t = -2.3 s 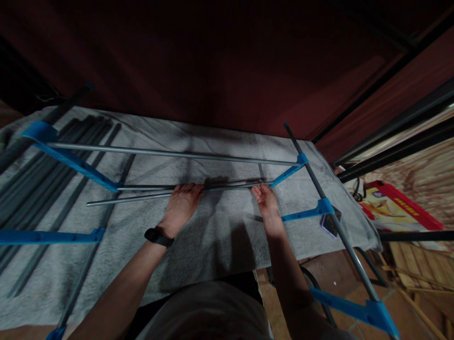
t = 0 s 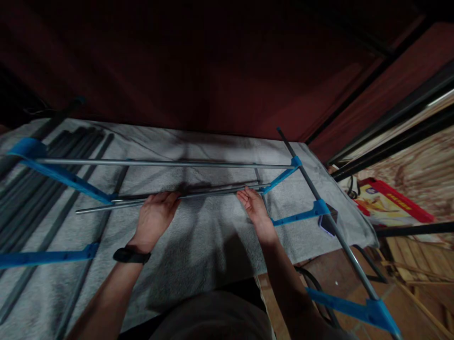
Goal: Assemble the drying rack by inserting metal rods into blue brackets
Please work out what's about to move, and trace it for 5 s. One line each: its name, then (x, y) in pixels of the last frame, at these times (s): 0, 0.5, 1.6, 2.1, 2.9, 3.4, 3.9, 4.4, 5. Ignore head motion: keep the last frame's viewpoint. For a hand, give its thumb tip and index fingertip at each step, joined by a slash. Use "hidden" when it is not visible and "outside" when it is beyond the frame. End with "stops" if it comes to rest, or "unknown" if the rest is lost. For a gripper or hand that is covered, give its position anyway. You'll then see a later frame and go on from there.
thin silver metal rod: (176, 198) (176, 197) (172, 198) (178, 199) (189, 198) (191, 202) (186, 205) (188, 205) (182, 201)
left hand: (179, 202)/(179, 197) (180, 200)/(181, 196) (181, 199)/(182, 194) (180, 201)/(184, 199) (180, 204)/(186, 197) (184, 209)/(189, 203) (180, 210)/(183, 203) (183, 212)/(186, 206) (188, 202)/(186, 198)
right hand: (245, 189)/(247, 192) (245, 189)/(250, 193) (246, 190)/(248, 191) (246, 195)/(247, 195) (246, 197)/(246, 197) (248, 197)/(250, 199) (243, 196)/(245, 198) (246, 198)/(247, 201) (247, 189)/(249, 191)

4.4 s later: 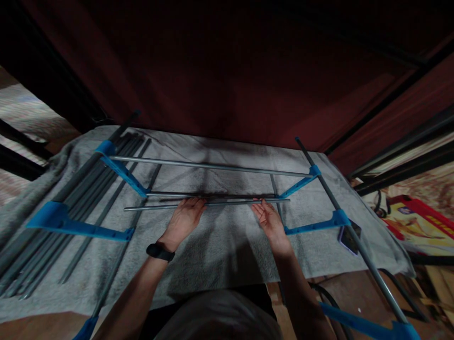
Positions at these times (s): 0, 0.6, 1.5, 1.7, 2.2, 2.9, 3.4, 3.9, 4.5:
thin silver metal rod: (209, 203) (205, 199) (203, 197) (202, 196) (202, 196) (202, 195) (201, 195) (202, 198) (218, 206)
left hand: (205, 208)/(207, 204) (210, 201)/(208, 197) (210, 198)/(210, 193) (211, 197)/(210, 192) (212, 197)/(211, 193) (209, 198)/(213, 193) (207, 199)/(215, 193) (209, 200)/(211, 195) (222, 211)/(224, 205)
right hand: (263, 202)/(264, 205) (264, 193)/(265, 195) (276, 201)/(280, 198) (282, 201)/(292, 194) (281, 200)/(291, 191) (281, 201)/(290, 192) (283, 201)/(289, 193) (282, 204)/(291, 198) (262, 210)/(261, 209)

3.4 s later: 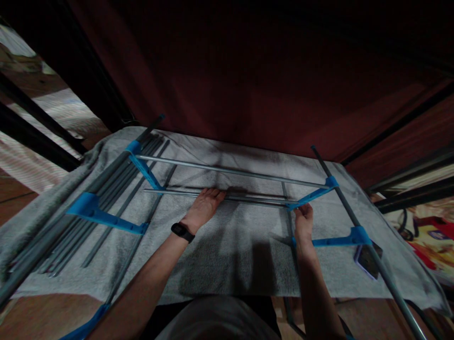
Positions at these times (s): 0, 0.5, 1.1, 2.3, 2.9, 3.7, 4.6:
thin silver metal rod: (213, 196) (214, 200) (229, 209) (228, 200) (227, 198) (228, 199) (226, 204)
left hand: (218, 201)/(226, 196) (220, 203)/(222, 198) (232, 215)/(234, 209) (225, 202)/(228, 196) (223, 199)/(229, 194) (222, 198)/(229, 194) (171, 201)/(164, 197)
right hand: (295, 210)/(301, 203) (294, 213)/(304, 208) (272, 218)/(272, 216) (265, 208)/(266, 205) (264, 202)/(264, 203) (266, 201)/(265, 203) (270, 211)/(271, 213)

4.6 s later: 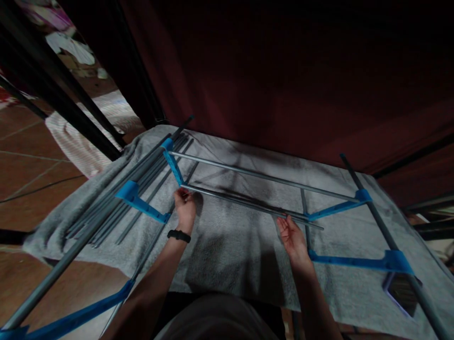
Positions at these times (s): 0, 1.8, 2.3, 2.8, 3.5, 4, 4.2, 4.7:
thin silver metal rod: (243, 204) (231, 209) (231, 204) (230, 207) (247, 209) (247, 206) (245, 202) (244, 200)
right hand: (287, 217)/(287, 219) (319, 229)/(313, 231) (316, 224)/(307, 221) (313, 229)/(306, 228) (297, 221)/(297, 221) (282, 218)/(283, 216) (280, 215)/(282, 213) (278, 213)/(280, 212)

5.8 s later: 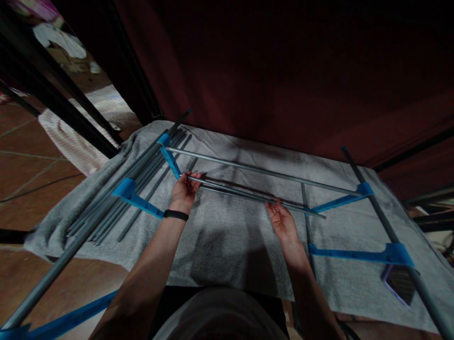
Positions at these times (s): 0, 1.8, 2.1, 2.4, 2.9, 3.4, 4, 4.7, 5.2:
thin silver metal rod: (243, 195) (243, 191) (242, 191) (243, 192) (243, 193) (242, 192) (240, 191) (231, 191) (233, 189)
right hand: (276, 206)/(279, 204) (276, 202)/(280, 201) (276, 203)/(280, 201) (277, 201)/(279, 200) (277, 203)/(279, 200) (295, 208)/(294, 206) (307, 210)/(308, 208) (308, 205)/(308, 204) (311, 204)/(311, 203)

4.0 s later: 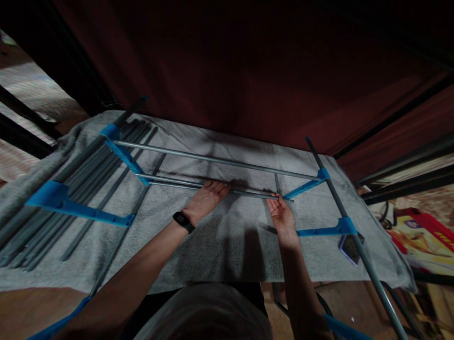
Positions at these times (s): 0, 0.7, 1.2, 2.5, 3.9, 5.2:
thin silver metal rod: (214, 187) (204, 188) stops
right hand: (279, 198)/(279, 197) (279, 194)/(280, 193) (282, 193)/(282, 192) (286, 202)/(291, 192) (285, 202)/(290, 193) unknown

